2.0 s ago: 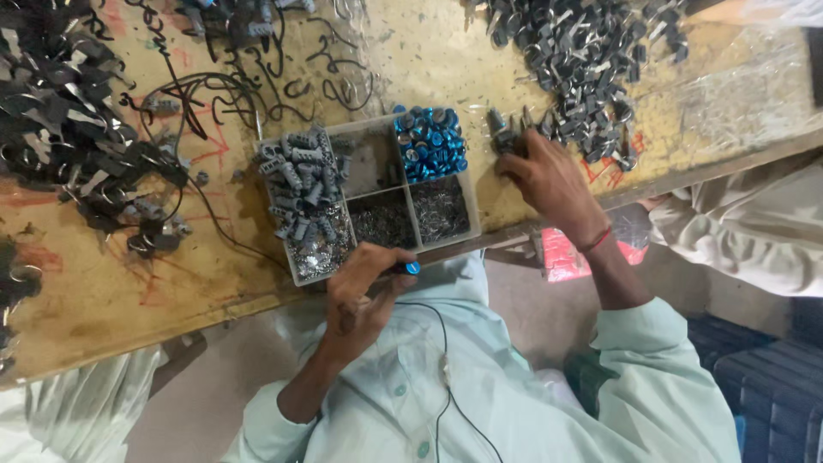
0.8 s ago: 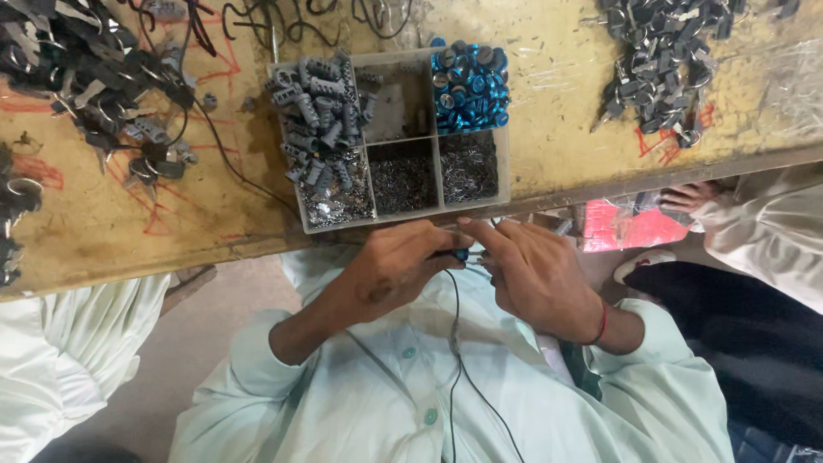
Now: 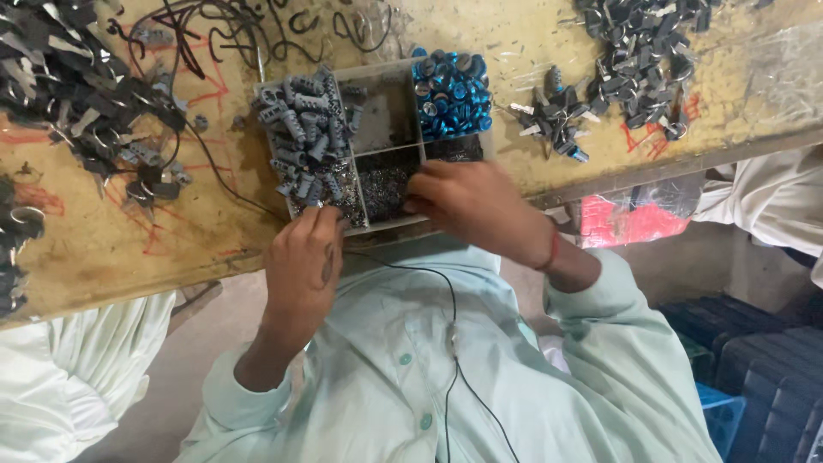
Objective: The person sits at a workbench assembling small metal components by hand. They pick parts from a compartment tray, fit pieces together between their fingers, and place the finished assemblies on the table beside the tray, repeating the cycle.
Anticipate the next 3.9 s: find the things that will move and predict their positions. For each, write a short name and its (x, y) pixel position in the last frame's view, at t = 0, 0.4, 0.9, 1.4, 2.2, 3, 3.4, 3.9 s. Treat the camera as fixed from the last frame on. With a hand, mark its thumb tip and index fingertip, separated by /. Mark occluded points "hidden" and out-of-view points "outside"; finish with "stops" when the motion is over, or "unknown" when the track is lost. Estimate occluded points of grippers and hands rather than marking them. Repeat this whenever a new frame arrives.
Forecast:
left hand: (344, 226)/(337, 223) (346, 232)/(337, 226) (344, 228)/(333, 226) (388, 223)/(386, 213) (407, 232)/(406, 222) (431, 211)/(432, 199) (411, 178)/(423, 166) (442, 195)/(449, 186)
right hand: (417, 210)/(424, 197) (423, 205)/(413, 190) (413, 208)/(407, 192) (413, 215)/(408, 220) (419, 221)/(417, 201) (466, 185)/(470, 179) (436, 163)/(448, 173) (452, 165)/(463, 167)

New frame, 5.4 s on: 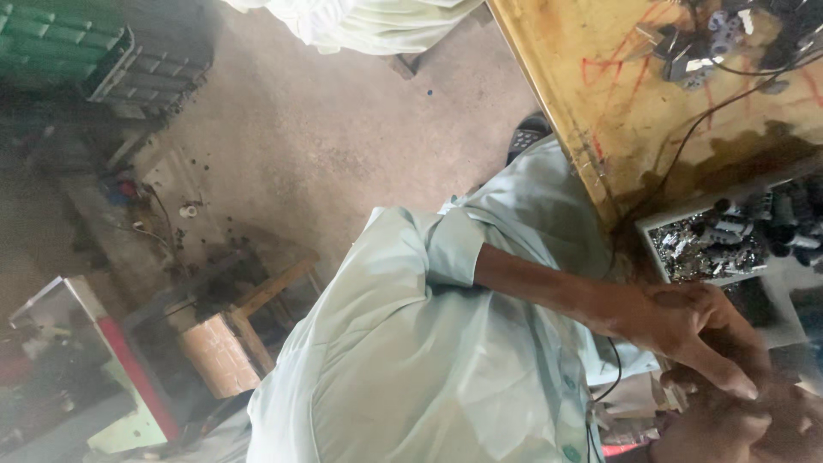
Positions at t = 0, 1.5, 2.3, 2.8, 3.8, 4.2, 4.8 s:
grey lock cylinder: hidden hidden hidden (734, 398) (698, 379) (714, 395) (684, 388)
shiny blue cap: hidden hidden hidden hidden outside (700, 401) (689, 394)
left hand: (741, 391)/(756, 399) (692, 365)/(698, 364) (773, 365)/(767, 371) (739, 394)/(709, 387) (680, 383)/(706, 383) (678, 389)/(700, 394) (676, 399)/(719, 409)
right hand: (747, 377)/(684, 352) outside (759, 356)/(768, 350) (748, 404)/(754, 396) outside (692, 415)/(716, 395) (674, 401)/(696, 400)

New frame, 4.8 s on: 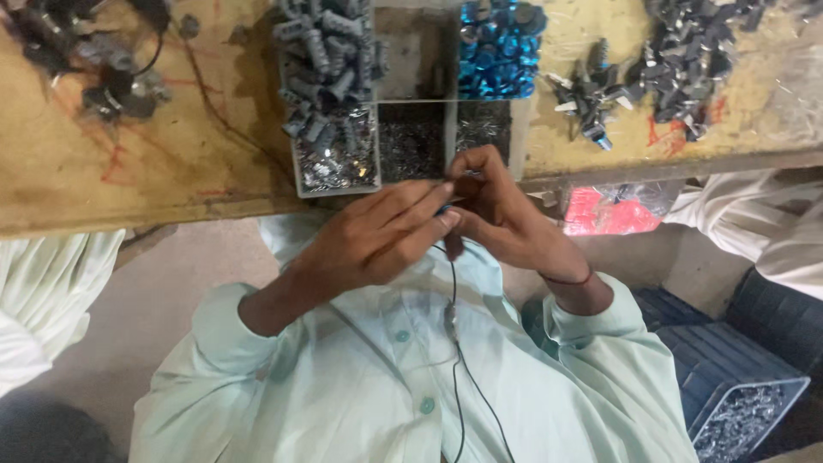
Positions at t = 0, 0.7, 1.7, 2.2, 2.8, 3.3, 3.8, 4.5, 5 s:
bunch of black-headed keys: (592, 95) (591, 108) (492, 177) (505, 183) (658, 186) (592, 84) stops
grey lock cylinder: (438, 211) (455, 209) (477, 209) hidden hidden hidden hidden hidden hidden
shiny blue cap: (445, 210) (468, 207) hidden hidden hidden hidden hidden hidden hidden
left hand: (438, 230)/(444, 212) (471, 215)/(470, 186) (482, 221)/(484, 180) (498, 219)/(491, 166) (468, 205)/(461, 152) (341, 174)/(332, 160) (341, 175)/(332, 170) (339, 184)/(349, 158) (407, 178)/(412, 152)
right hand: (457, 214)/(465, 193) (635, 96)/(634, 96) (465, 230)/(505, 193) (492, 212)/(512, 195) (672, 169)/(705, 108) (425, 156)/(429, 142) (423, 157)/(421, 141) (424, 157)/(427, 142) (447, 175)/(436, 176)

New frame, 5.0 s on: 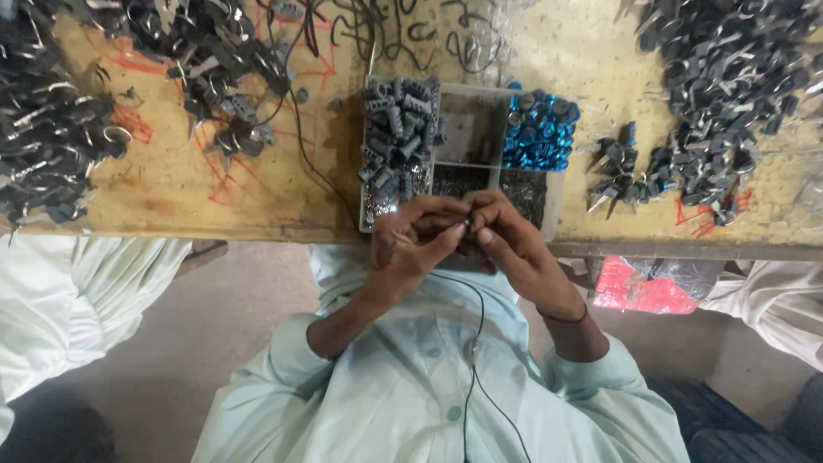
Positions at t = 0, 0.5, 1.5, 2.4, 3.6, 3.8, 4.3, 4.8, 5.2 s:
grey lock cylinder: hidden hidden hidden hidden hidden (494, 209) (482, 244) (476, 254) (476, 248)
left hand: (452, 230)/(458, 210) (474, 241)/(482, 225) (461, 231)/(463, 224) (475, 246)/(481, 235) (469, 219)/(478, 219) (453, 201)/(467, 203) (468, 250)/(461, 250) (464, 256)/(455, 257) (472, 253)/(464, 250)
right hand: (486, 232)/(476, 232) (488, 237)/(484, 236) (507, 223)/(514, 219) (487, 249)/(496, 245) (493, 145)/(489, 130) (504, 202)/(489, 185) (493, 241)/(484, 222) (492, 249)/(482, 238) (498, 255)/(482, 240)

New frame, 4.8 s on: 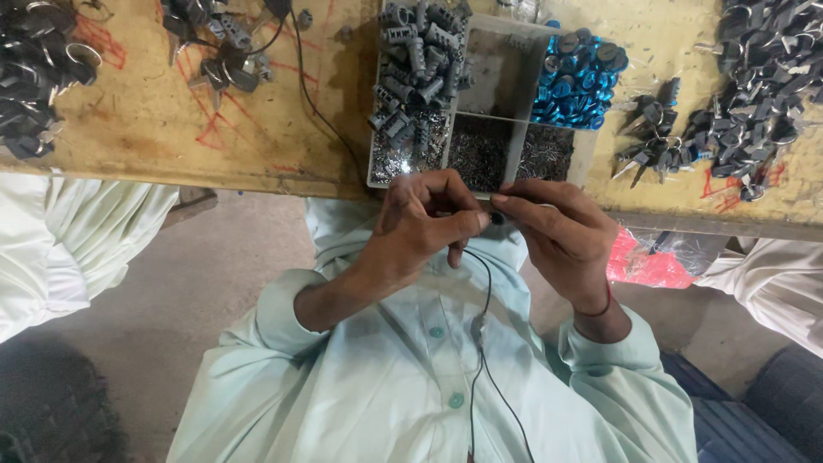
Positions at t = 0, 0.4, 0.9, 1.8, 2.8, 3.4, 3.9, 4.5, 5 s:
bunch of black-headed keys: (653, 134) (653, 134) (653, 134) (653, 134) (653, 134) (642, 130) (687, 161) (676, 199) (668, 230)
grey lock cylinder: (495, 216) (495, 210) (495, 223) (507, 207) hidden (502, 214) (506, 228) (512, 240) hidden
shiny blue cap: hidden hidden (584, 69) (521, 205) hidden (511, 218) (516, 231) (519, 242) hidden
left hand: (483, 218)/(472, 218) (490, 214)/(481, 211) (488, 228)/(492, 217) (488, 231)/(498, 212) (477, 248)/(508, 230) (498, 224)/(518, 210) (505, 238)/(525, 224) (495, 244)/(518, 223) (501, 238)/(513, 199)
right hand: (511, 212)/(504, 199) (518, 219)/(505, 201) (586, 90)/(597, 70) (520, 219)/(522, 193) (491, 247)/(511, 220) (641, 126)/(654, 101) (767, 176)/(776, 165) (542, 248)/(541, 228) (782, 177)/(775, 147)

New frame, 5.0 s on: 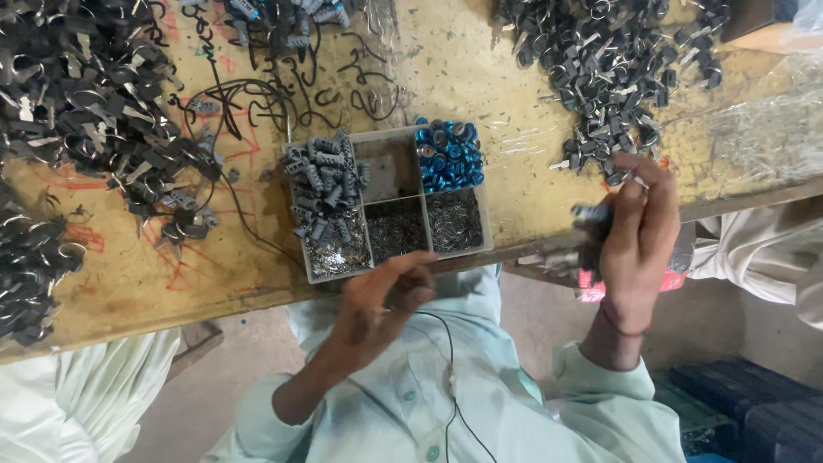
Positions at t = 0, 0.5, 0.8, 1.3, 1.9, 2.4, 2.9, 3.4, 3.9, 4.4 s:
bunch of black-headed keys: (585, 242) (554, 171) stops
left hand: (430, 293)/(428, 257) (349, 261)/(339, 260) (345, 267)/(338, 262) (352, 261)/(344, 258) (390, 260)/(382, 239) (398, 263)/(396, 249) (407, 268)/(409, 261) (409, 262)/(416, 253) (411, 281)/(412, 270) (398, 299)/(403, 287)
right hand: (624, 177)/(611, 156) (412, 245)/(409, 234) (414, 244)/(409, 233) (409, 235)/(400, 227) (420, 246)/(416, 247) (418, 257)/(417, 248) (462, 231)/(471, 220) (425, 266)/(431, 258) (431, 276)/(425, 270) (429, 289)/(425, 283)

